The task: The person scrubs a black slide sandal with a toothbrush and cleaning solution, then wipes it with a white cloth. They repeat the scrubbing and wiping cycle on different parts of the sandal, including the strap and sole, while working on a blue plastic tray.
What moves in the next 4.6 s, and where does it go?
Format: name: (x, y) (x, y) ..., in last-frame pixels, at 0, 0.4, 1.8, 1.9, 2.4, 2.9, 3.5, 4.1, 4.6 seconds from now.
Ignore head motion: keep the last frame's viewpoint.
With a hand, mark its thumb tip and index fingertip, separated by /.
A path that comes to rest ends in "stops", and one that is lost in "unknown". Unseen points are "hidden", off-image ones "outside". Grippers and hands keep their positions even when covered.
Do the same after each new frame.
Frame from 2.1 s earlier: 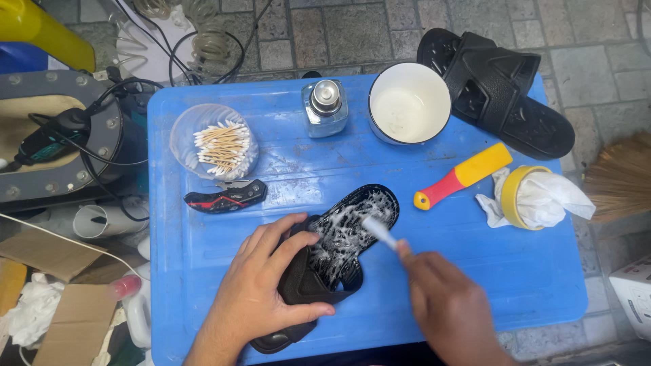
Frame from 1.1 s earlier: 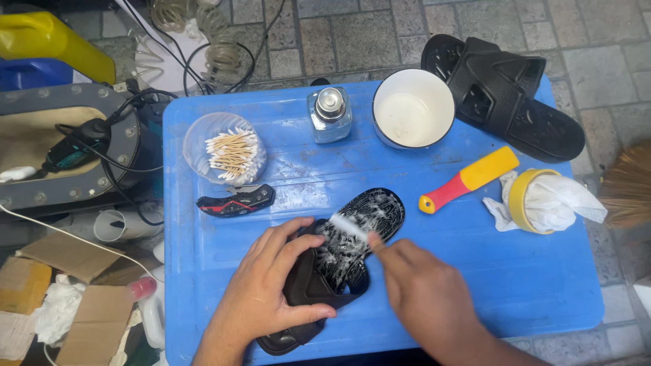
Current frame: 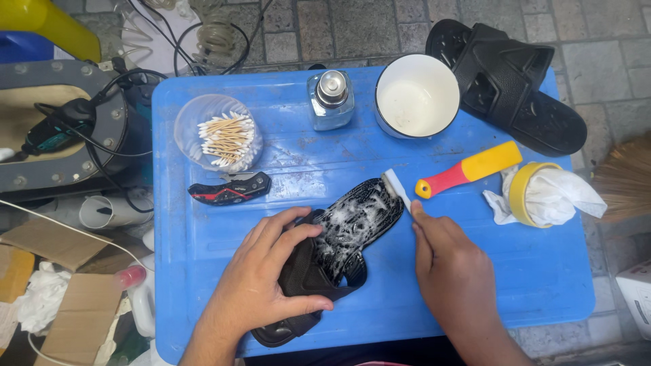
black slide sandal: (328, 259) (328, 260) (327, 259) (325, 262) (331, 259) (339, 253) (361, 238) (340, 255) (340, 255)
white toothbrush: (407, 203) (419, 208) (356, 246) (338, 249) (362, 245) (478, 253) (494, 261) stops
white cloth: (549, 197) (549, 197) (549, 197) (549, 197) (549, 197) (549, 197) (535, 199) (510, 251) (387, 233)
yellow tape roll: (531, 194) (531, 194) (531, 194) (531, 194) (531, 194) (531, 194) (563, 200) (476, 212) (525, 216)
left hand: (332, 307)/(316, 227) (332, 308)/(317, 228) (331, 308)/(318, 228) (330, 307)/(318, 228) (334, 305)/(322, 225) (338, 300)/(324, 222) (356, 276)/(335, 219) (470, 300)/(479, 271) (333, 220)/(302, 212)
right hand: (418, 242)/(414, 218) (431, 249)/(426, 226) (398, 269)/(370, 245) (376, 251)/(345, 242) (397, 246)/(361, 236) (487, 260)/(489, 245) (546, 214)/(580, 191) (519, 233)/(503, 215) (547, 226)/(595, 192)

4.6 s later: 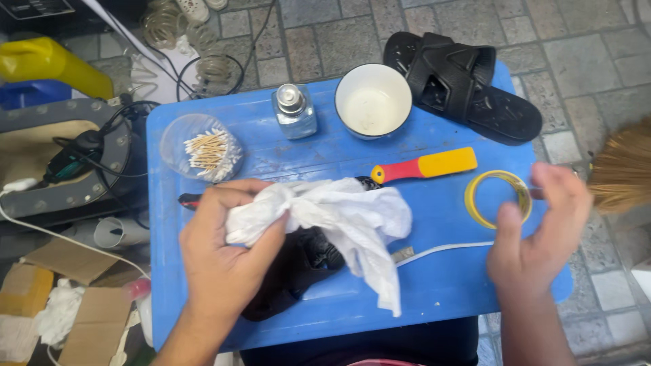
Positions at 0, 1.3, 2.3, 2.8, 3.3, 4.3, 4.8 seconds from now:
black slide sandal: (303, 259) (287, 244) (282, 249) (292, 240) (266, 253) (287, 244) (280, 250)
white cloth: (331, 219) (331, 202) (329, 204) (342, 208) (334, 211) (343, 215) (363, 214)
left hand: (283, 212)/(253, 205) (296, 293)/(272, 229) (280, 302)/(263, 233) (272, 302)/(256, 232) (300, 291)/(265, 212) (302, 296)/(274, 215) (305, 293)/(276, 214)
right hand: (489, 205)/(523, 168) (314, 268)/(302, 269) (303, 272)/(290, 270) (347, 246)/(335, 226) (299, 269)/(277, 257) (336, 243)/(332, 232) (300, 249)/(294, 236)

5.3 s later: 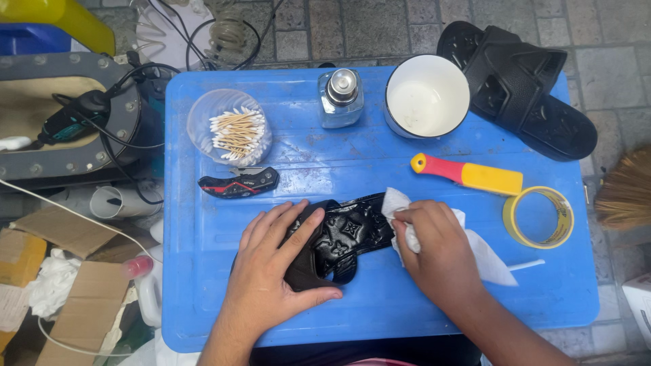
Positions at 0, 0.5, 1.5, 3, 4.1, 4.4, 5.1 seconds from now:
black slide sandal: (334, 239) (337, 239) (338, 240) (350, 256) (354, 249) stops
white cloth: (448, 232) (450, 222) (386, 260) (430, 233) (427, 223) (430, 217) (429, 201)
left hand: (340, 299)/(320, 211) (341, 297)/(320, 211) (341, 299)/(319, 209) (410, 188)/(409, 187) (409, 182)/(411, 182) (411, 181)/(412, 180) (401, 170)/(401, 167)
right hand: (394, 229)/(396, 217) (369, 199)/(371, 192) (402, 273)/(394, 249) (422, 244)/(424, 224) (422, 234)/(418, 219) (423, 218)/(423, 203) (420, 197)/(424, 187)

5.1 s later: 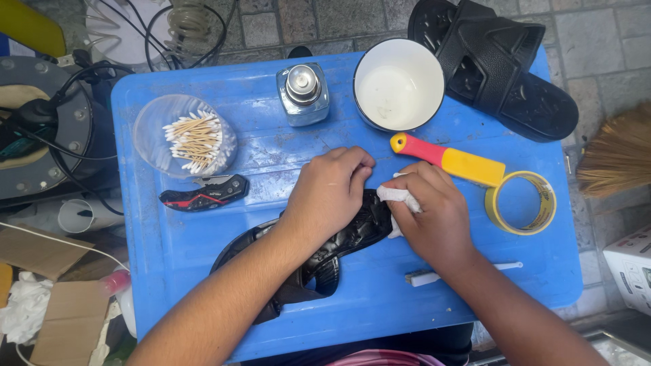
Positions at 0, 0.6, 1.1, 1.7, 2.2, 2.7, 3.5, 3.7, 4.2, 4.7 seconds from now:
black slide sandal: (320, 259) (273, 273) (273, 273) (305, 250) (292, 302) (245, 343) (248, 259) (245, 258) (249, 263) (249, 262)
white toothbrush: (432, 277) (432, 277) (432, 277) (448, 278) (472, 155) (402, 82) (371, 234) (341, 231) (355, 214) (343, 215)
white cloth: (397, 201) (400, 228) (273, 347) (179, 275) outside (224, 351) (179, 291) (186, 281) (132, 315) (133, 312)
left hand: (367, 169)/(367, 166) (267, 203)/(292, 189) (302, 327)/(281, 315) (270, 285)/(277, 274) outside/(280, 355) (232, 318)/(211, 327) (175, 272)/(196, 227) (206, 283)/(210, 230) (265, 318)/(248, 226) (260, 311)/(243, 225)
right hand: (388, 197)/(390, 187) (391, 230)/(390, 215) (382, 353)/(381, 289) (447, 283)/(454, 271) (487, 171)/(494, 153) (426, 80)/(422, 77) (391, 249)/(384, 233) (362, 244)/(343, 228) (388, 221)/(370, 213) (371, 223)/(350, 214)

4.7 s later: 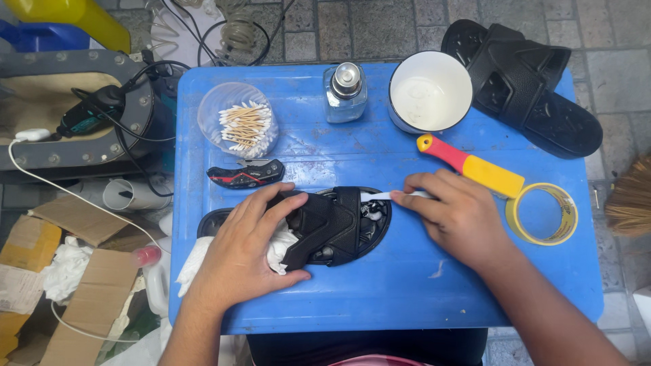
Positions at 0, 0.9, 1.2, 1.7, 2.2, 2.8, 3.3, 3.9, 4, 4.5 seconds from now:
black slide sandal: (305, 228) (315, 226) (334, 220) stops
white toothbrush: (392, 195) (412, 205) (435, 202) (420, 220) (428, 219) (432, 236) (420, 243) (410, 208) (397, 226) (408, 200)
white cloth: (203, 259) (215, 260) (245, 268) (245, 270) (245, 271) (246, 271) (254, 284) (309, 249) stops
left hand: (306, 280)/(302, 195) (321, 269)/(309, 191) (350, 267)/(333, 187) (354, 276)/(331, 183) (355, 275)/(330, 184) (359, 273)/(331, 181) (363, 270)/(326, 182) (331, 287)/(319, 187) stops
right hand: (415, 208)/(397, 198) (431, 227)/(425, 212) (450, 220)/(446, 208) (438, 236)/(426, 225) (447, 229)/(442, 219) (442, 259)/(443, 245) (430, 265)/(428, 248) (427, 210)/(425, 204) (409, 224)/(416, 213) (426, 214)/(424, 205)

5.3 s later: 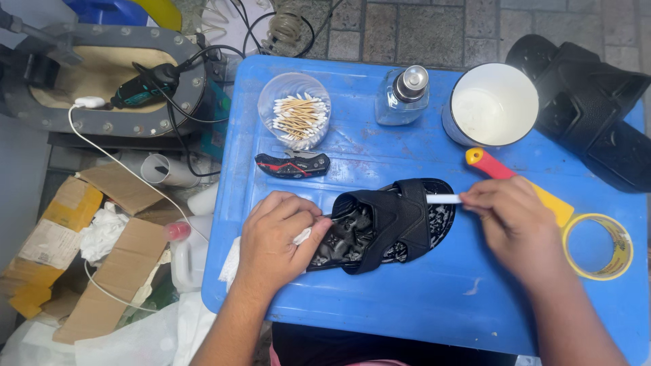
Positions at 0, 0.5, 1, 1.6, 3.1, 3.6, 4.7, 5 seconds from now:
black slide sandal: (356, 232) (356, 229) (353, 228) (359, 231) (373, 230) (369, 228) (382, 218) (380, 215)
white toothbrush: (445, 198) (442, 193) (362, 228) (464, 218) (465, 220) (463, 217) (421, 199) (429, 204)
white cloth: (236, 258) (235, 261) (235, 258) (239, 258) (333, 235) (337, 233) (340, 228) hidden
left hand: (328, 221)/(319, 222) (327, 217)/(319, 219) (325, 215)/(317, 220) (327, 218)/(320, 222) (352, 225)/(348, 213) (353, 223)/(347, 213) (351, 218)/(351, 202) (351, 224)/(351, 217)
right hand: (467, 209)/(462, 202) (458, 204)/(457, 201) (456, 222)/(453, 214) (477, 221)/(480, 208) (469, 248)/(475, 233) (462, 251)/(465, 227) (431, 218)/(435, 212) (433, 215)/(439, 211)

